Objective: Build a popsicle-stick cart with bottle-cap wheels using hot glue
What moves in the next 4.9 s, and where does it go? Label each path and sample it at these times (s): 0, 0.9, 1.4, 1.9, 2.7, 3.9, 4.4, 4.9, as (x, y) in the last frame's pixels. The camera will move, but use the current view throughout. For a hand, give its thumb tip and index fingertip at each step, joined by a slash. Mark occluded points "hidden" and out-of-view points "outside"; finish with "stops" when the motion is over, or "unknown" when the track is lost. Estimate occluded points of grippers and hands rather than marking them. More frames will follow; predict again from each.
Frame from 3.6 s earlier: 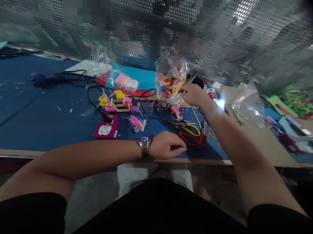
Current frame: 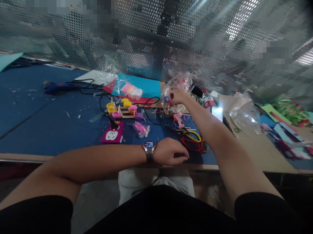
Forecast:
red bottle cap: hidden (171, 129) (173, 134) (173, 134) (172, 132) (170, 118) (169, 115) (168, 117)
red bottle cap: hidden hidden hidden hidden (186, 97) (195, 117) stops
left hand: (187, 160)/(187, 161) (169, 115)/(174, 123) (176, 119)/(176, 127) (176, 121)/(178, 128) (176, 119)/(174, 124) (173, 108)/(170, 112) (179, 113)/(170, 112) (171, 106)/(168, 112)

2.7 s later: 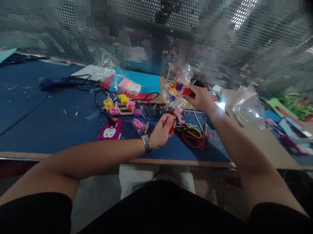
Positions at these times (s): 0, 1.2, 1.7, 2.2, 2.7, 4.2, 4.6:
red and yellow scissors: (190, 135) (190, 135) (190, 135) (190, 135) (192, 138) (222, 117) (228, 111)
red bottle cap: (172, 128) (170, 114) (168, 111) (168, 113) (174, 115) (173, 117) (174, 127)
red bottle cap: (187, 92) (200, 113) (199, 114) (203, 115) (207, 116) stops
left hand: (175, 115)/(174, 120) (172, 103)/(169, 108) (179, 108)/(170, 107) (170, 101)/(168, 107) (178, 110)/(174, 113) (182, 118)/(177, 113) (180, 134)/(178, 125)
right hand: (182, 96)/(182, 89) (190, 115)/(189, 111) (189, 116)/(189, 114) (185, 122)/(188, 123) (188, 135)/(193, 130) (205, 124)/(196, 105) (212, 118)/(195, 102)

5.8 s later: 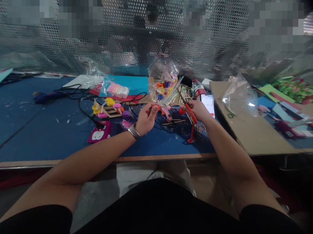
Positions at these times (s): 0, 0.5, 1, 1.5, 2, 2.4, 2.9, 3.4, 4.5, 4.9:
red and yellow scissors: (187, 109) (181, 119) (182, 121) (182, 121) (182, 121) (182, 121) hidden hidden hidden hidden
red-handled pliers: (192, 134) (192, 134) (192, 134) (192, 132) (200, 128) (179, 115) (182, 122) (179, 124) (178, 126) (173, 122)
red bottle cap: (154, 109) (157, 111) (156, 109) (160, 115) (158, 113) (154, 108) (156, 109) (158, 110) (159, 114) (160, 115)
left hand: (157, 105)/(160, 108) (166, 111)/(163, 107) (161, 110)/(159, 105) (158, 117)/(165, 115) (157, 115)/(161, 111) (158, 109)/(158, 105) (161, 110)/(158, 106) (161, 112)/(158, 109) (169, 119)/(164, 112) (168, 118)/(165, 113)
right hand: (177, 106)/(184, 111) (177, 115)/(179, 115) (186, 118)/(191, 116) (193, 124)/(196, 125) (197, 121)/(195, 115) (173, 105)/(174, 103) (168, 118)/(174, 111) (167, 121)/(166, 114) (167, 126)/(165, 121) (167, 125)/(164, 121)

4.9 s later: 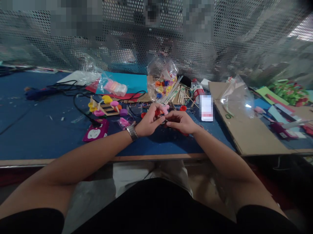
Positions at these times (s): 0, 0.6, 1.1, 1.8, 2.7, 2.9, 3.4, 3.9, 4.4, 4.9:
right hand: (165, 125)/(163, 121) (164, 124)/(163, 119) (165, 123)/(162, 118) (164, 123)/(165, 118) (165, 122)/(164, 116) (164, 122)/(164, 115) (163, 123)/(162, 112) (163, 124)/(159, 114) stops

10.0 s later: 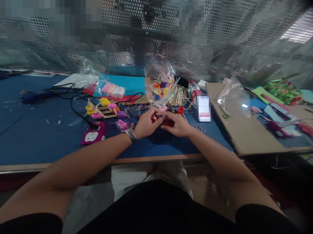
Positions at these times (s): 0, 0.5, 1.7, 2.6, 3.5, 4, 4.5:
red-handled pliers: (168, 122) (171, 117) (180, 106) (177, 107) (170, 119) (186, 103) (179, 108)
red bottle cap: (155, 118) (155, 118) (162, 127) (162, 132) stops
left hand: (163, 117)/(158, 118) (163, 117)/(160, 111) (170, 132)/(165, 129) (170, 135)/(167, 132) (161, 114)/(162, 113) (163, 126)/(167, 121) (164, 128)/(162, 125)
right hand: (161, 127)/(156, 115) (165, 119)/(160, 110) (175, 109)/(176, 103) (173, 110)/(173, 104) (164, 122)/(158, 110) (180, 105)/(182, 102) (176, 111)/(180, 111)

